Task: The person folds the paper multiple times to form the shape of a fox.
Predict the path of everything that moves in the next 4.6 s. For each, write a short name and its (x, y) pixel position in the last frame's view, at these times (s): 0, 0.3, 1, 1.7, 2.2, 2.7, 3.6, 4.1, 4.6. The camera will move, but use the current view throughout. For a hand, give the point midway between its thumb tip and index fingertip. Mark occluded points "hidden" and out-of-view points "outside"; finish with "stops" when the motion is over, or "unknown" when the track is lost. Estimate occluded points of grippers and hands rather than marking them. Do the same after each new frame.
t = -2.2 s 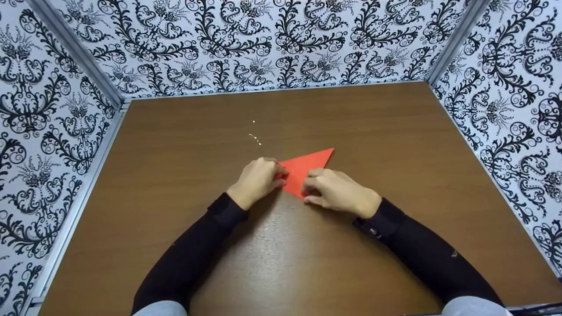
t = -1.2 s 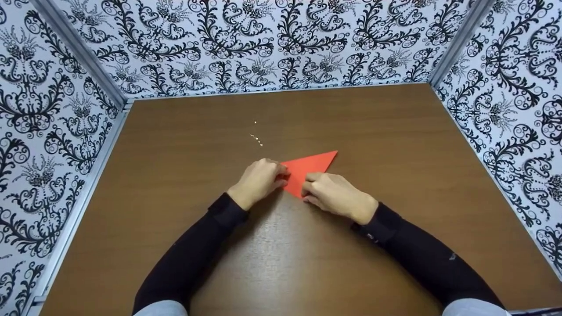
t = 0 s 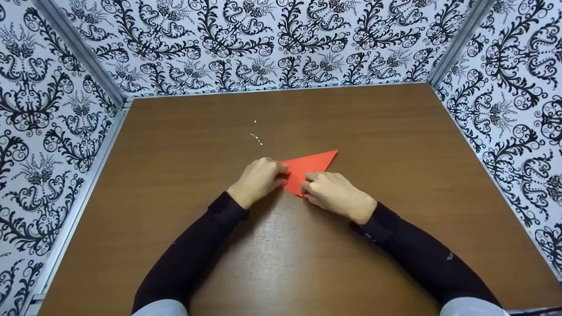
left hand: (289, 181) (290, 179) (288, 179) (287, 178) (286, 178) (285, 178) (280, 177) (278, 178) (276, 178)
right hand: (308, 199) (307, 196) (304, 193) (304, 181) (300, 170) (298, 164) stops

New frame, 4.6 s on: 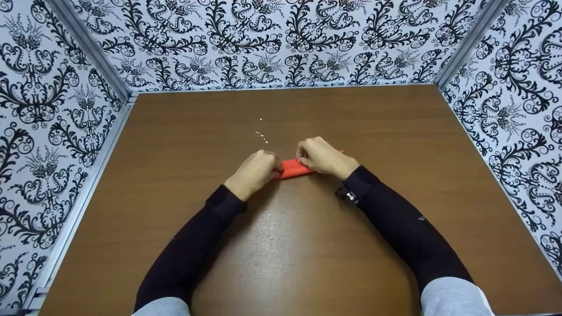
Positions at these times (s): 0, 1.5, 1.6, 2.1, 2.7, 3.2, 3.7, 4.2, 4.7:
left hand: (281, 177) (280, 174) (281, 174) (297, 171) (299, 175) (299, 177) (297, 178) (295, 178) (289, 181)

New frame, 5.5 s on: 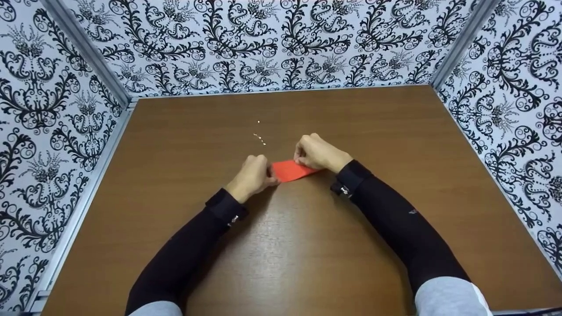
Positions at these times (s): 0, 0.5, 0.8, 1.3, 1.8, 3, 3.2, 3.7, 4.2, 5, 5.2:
left hand: (279, 184) (282, 178) (288, 175) (291, 179) stops
right hand: (299, 163) (300, 163) (300, 162) (299, 163) (298, 163) (303, 176) (301, 178) (301, 179) (306, 178) (320, 176) (325, 175)

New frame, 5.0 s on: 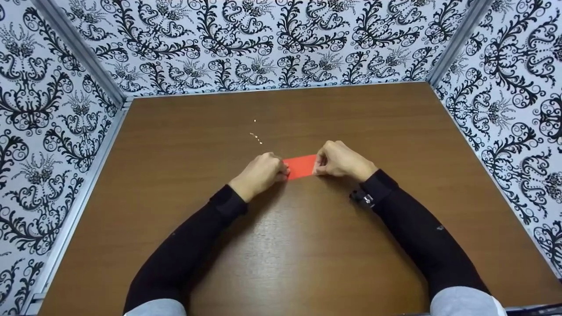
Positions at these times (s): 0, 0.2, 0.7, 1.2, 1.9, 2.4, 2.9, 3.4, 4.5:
left hand: (290, 180) (290, 181) (289, 181) (288, 181) (289, 180) (289, 180) (289, 180) (289, 179) (292, 152)
right hand: (317, 175) (321, 174) (325, 173) (326, 173) (334, 151) (338, 150) (335, 153) (337, 151) (333, 138)

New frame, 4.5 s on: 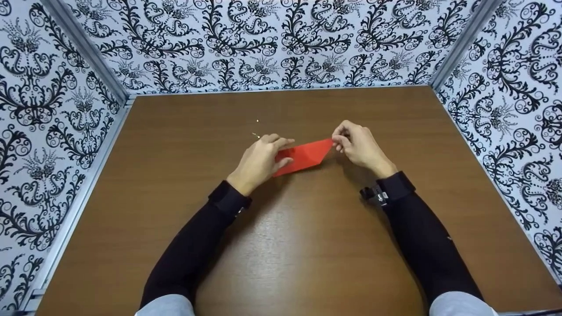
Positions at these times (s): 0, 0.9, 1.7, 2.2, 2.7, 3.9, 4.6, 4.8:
red origami paper: (298, 157) (295, 145) (294, 152) (292, 148) (292, 146) (305, 147) stops
left hand: (294, 153) (293, 142) (290, 156) (290, 151) (291, 147) (301, 155) stops
right hand: (336, 140) (332, 132) (329, 133) (328, 126) (320, 136) (322, 135) (317, 142) (316, 145)

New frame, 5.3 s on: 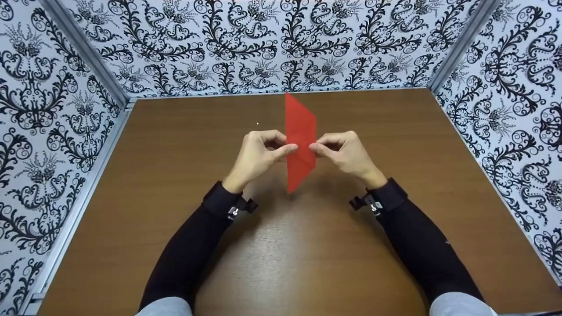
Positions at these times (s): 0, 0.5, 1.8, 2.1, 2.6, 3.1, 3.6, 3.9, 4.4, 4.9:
red origami paper: (301, 143) (298, 138) (296, 142) (296, 147) (295, 161) (295, 170) (291, 175) stops
left hand: (296, 150) (293, 144) (291, 147) (291, 150) (294, 161) (296, 171) (293, 171) (291, 171) (290, 174) (287, 168)
right hand: (312, 151) (309, 158) (311, 148) (315, 142) (317, 137) (314, 147) (314, 155) (316, 162) (319, 172) (323, 170)

